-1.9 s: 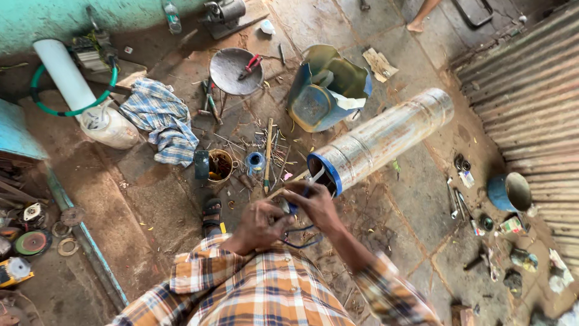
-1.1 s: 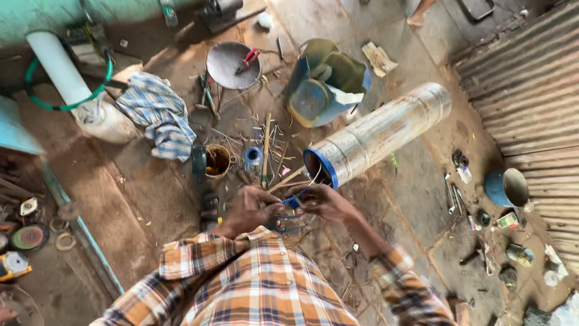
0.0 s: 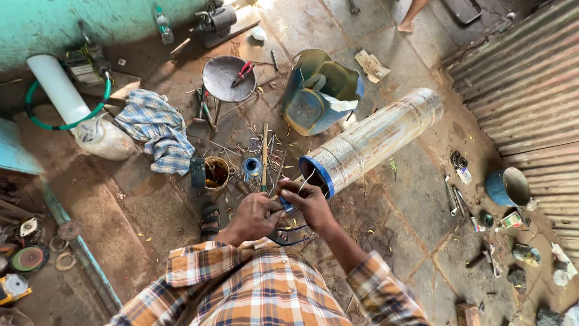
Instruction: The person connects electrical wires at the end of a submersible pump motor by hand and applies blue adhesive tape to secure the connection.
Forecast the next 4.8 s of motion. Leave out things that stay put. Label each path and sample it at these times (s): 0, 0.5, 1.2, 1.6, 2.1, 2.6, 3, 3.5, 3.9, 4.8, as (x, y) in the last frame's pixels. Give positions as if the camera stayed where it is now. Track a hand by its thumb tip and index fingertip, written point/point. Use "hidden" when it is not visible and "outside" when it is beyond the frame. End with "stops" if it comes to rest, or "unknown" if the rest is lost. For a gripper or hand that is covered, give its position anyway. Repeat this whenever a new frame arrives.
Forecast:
roll of blue tape: (287, 205) (292, 208) (292, 209) (288, 203) (289, 206) (290, 206) (297, 196) (404, 176) (311, 206) (289, 195)
black cable with blue-taped wires: (282, 210) (284, 212) (284, 210) (280, 212) (280, 212) (281, 208) (286, 205) (272, 197) (265, 205) (261, 194)
left hand: (282, 218)/(282, 218) (286, 215)/(286, 215) (282, 211)/(282, 212) (280, 214)/(283, 210) (279, 213)/(284, 207) (274, 212)/(281, 205) (285, 213)/(288, 211) (275, 219)/(274, 208) (257, 219)/(260, 217) (251, 195)/(257, 194)
right hand: (285, 199)/(280, 193) (289, 193)/(286, 184) (294, 220)/(286, 199) (289, 209)/(284, 194) (288, 207)/(283, 193) (285, 197)/(287, 196) (298, 208)/(303, 199) (396, 183)/(386, 184) (302, 223)/(305, 208) (276, 210)/(285, 195)

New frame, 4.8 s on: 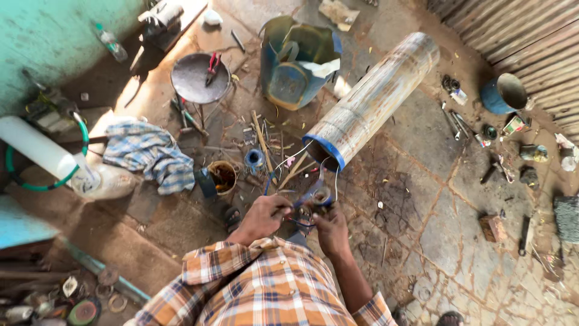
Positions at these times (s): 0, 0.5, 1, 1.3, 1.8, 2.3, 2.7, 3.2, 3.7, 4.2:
roll of blue tape: (321, 197) (301, 210) (301, 213) (300, 215) (302, 211) (300, 212) (301, 217) (307, 206) (312, 217) (315, 215)
black cable with blue-taped wires: (295, 206) (311, 211) (310, 209) (311, 211) (314, 207) (310, 207) (310, 206) (315, 211) (317, 207) (312, 211)
left hand: (287, 212)/(291, 208) (298, 212)/(300, 199) (293, 209)/(292, 209) (300, 214)/(297, 212) (296, 211)/(296, 207) (295, 210)/(294, 208) (296, 216)/(299, 211) (308, 219)/(311, 214) (302, 217)/(306, 214) (303, 215)/(305, 213)
right hand: (314, 216)/(317, 197) (307, 219)/(302, 210) (309, 220)/(305, 218) (308, 219)/(305, 217) (308, 220)/(303, 215) (307, 220)/(303, 216) (308, 223)/(304, 218) (311, 209)/(321, 205) (318, 230)/(314, 206) (320, 219)/(312, 207)

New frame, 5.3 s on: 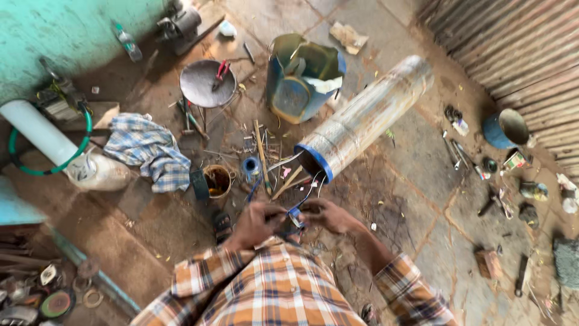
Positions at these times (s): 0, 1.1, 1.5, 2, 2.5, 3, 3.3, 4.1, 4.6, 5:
roll of blue tape: (296, 216) (286, 204) (287, 199) (290, 203) (292, 206) (295, 207) (296, 210) (420, 194) (301, 237) (296, 230)
black cable with blue-taped wires: (299, 206) (285, 200) (291, 202) (286, 208) (286, 212) (287, 211) (290, 210) (277, 216) (272, 222) (272, 219)
left hand: (282, 215)/(284, 212) (281, 210)/(278, 211) (282, 212)/(283, 211) (283, 213)/(284, 209) (283, 216)/(288, 212) (282, 215)/(287, 211) (285, 214)/(287, 208) (282, 221)/(284, 213) (256, 210)/(269, 203) (271, 215)/(273, 211)
right hand: (300, 216)/(296, 207) (282, 194)/(280, 190) (291, 210)/(291, 207) (294, 211)/(290, 203) (299, 218)/(292, 208) (298, 217)/(293, 205) (296, 215)/(293, 201) (396, 200)/(399, 193) (305, 241)/(295, 225) (303, 237)/(293, 223)

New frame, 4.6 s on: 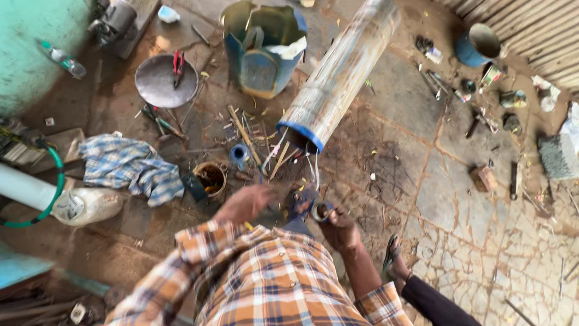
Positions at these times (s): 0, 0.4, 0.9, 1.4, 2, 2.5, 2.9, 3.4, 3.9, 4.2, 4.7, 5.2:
roll of blue tape: (323, 211) (316, 206) (319, 209) (297, 219) (294, 229) (288, 218) (289, 216) (290, 218) (286, 205) stops
black cable with blue-taped wires: (289, 205) (288, 201) (286, 207) (285, 213) (281, 217) (279, 211) (279, 215) (279, 212) (277, 204) stops
left hand: (269, 198)/(280, 187) (287, 198)/(286, 193) (285, 221)/(288, 217) (279, 224)/(277, 217) (285, 230)/(281, 223) (277, 218)/(282, 206) (279, 221)/(283, 220) (276, 219)/(278, 216) (274, 213)/(276, 213) (277, 213)/(281, 209) stops
right hand: (329, 213)/(313, 201) (326, 210)/(311, 199) (332, 209)/(316, 201) (297, 232)/(294, 225) (293, 245)/(289, 237) (289, 233)/(288, 225) (287, 226)/(304, 209) (293, 232)/(287, 213) (288, 220)/(283, 199) (281, 198)/(281, 191) (280, 193)/(279, 185) (282, 193)/(280, 187)

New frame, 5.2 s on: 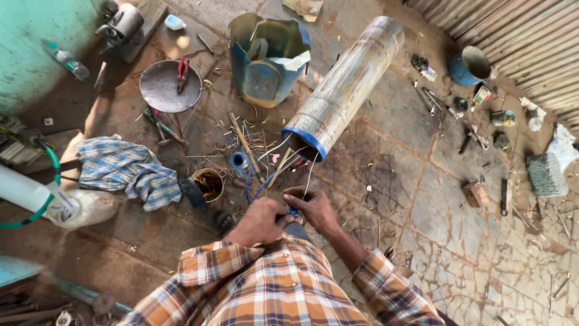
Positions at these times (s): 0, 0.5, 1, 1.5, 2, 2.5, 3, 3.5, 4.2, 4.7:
roll of blue tape: (294, 210) (293, 206) (296, 204) (288, 206) (290, 201) (289, 203) (299, 200) (406, 161) (347, 208) (303, 244)
black cable with blue-taped wires: (286, 206) (285, 203) (285, 204) (280, 203) (281, 201) (281, 200) (284, 203) (271, 212) (279, 216) (292, 238)
left hand: (290, 218)/(289, 214) (289, 215)/(289, 211) (283, 213)/(286, 208) (282, 209)/(284, 204) (282, 214)/(285, 208) (276, 213)/(283, 206) (285, 212)/(291, 203) (273, 221)/(276, 207) (285, 227)/(286, 224) (291, 248)/(291, 244)
right hand: (291, 198)/(288, 192) (289, 195)/(289, 189) (296, 191)/(300, 194) (289, 209)/(282, 193) (283, 192)/(280, 186) (283, 190)/(283, 185) (301, 206)/(300, 193) (386, 162)/(386, 168) (268, 234)/(268, 230) (304, 256)/(299, 250)

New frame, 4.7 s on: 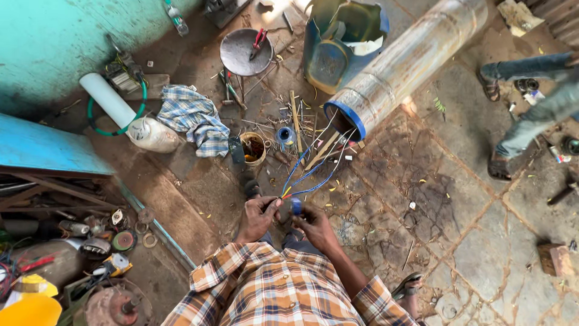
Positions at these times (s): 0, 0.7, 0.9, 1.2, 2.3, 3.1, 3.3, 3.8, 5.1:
roll of blue tape: (296, 207) (293, 214) (286, 201) (279, 203) (276, 195) (285, 196) (288, 196) stops
left hand: (280, 201)/(283, 200) (277, 203)/(275, 199) (274, 200)/(273, 187) (273, 200)/(278, 193) (271, 199)/(277, 197) (276, 202)/(280, 202) (274, 199)/(279, 198) stops
right hand: (293, 217)/(291, 212) (294, 223)/(296, 216) (289, 213)/(291, 206) (281, 214)/(281, 208) (278, 205)/(280, 196) (276, 191)/(282, 186) (287, 201)/(285, 186) (284, 193)/(284, 180) (287, 197)/(287, 184)

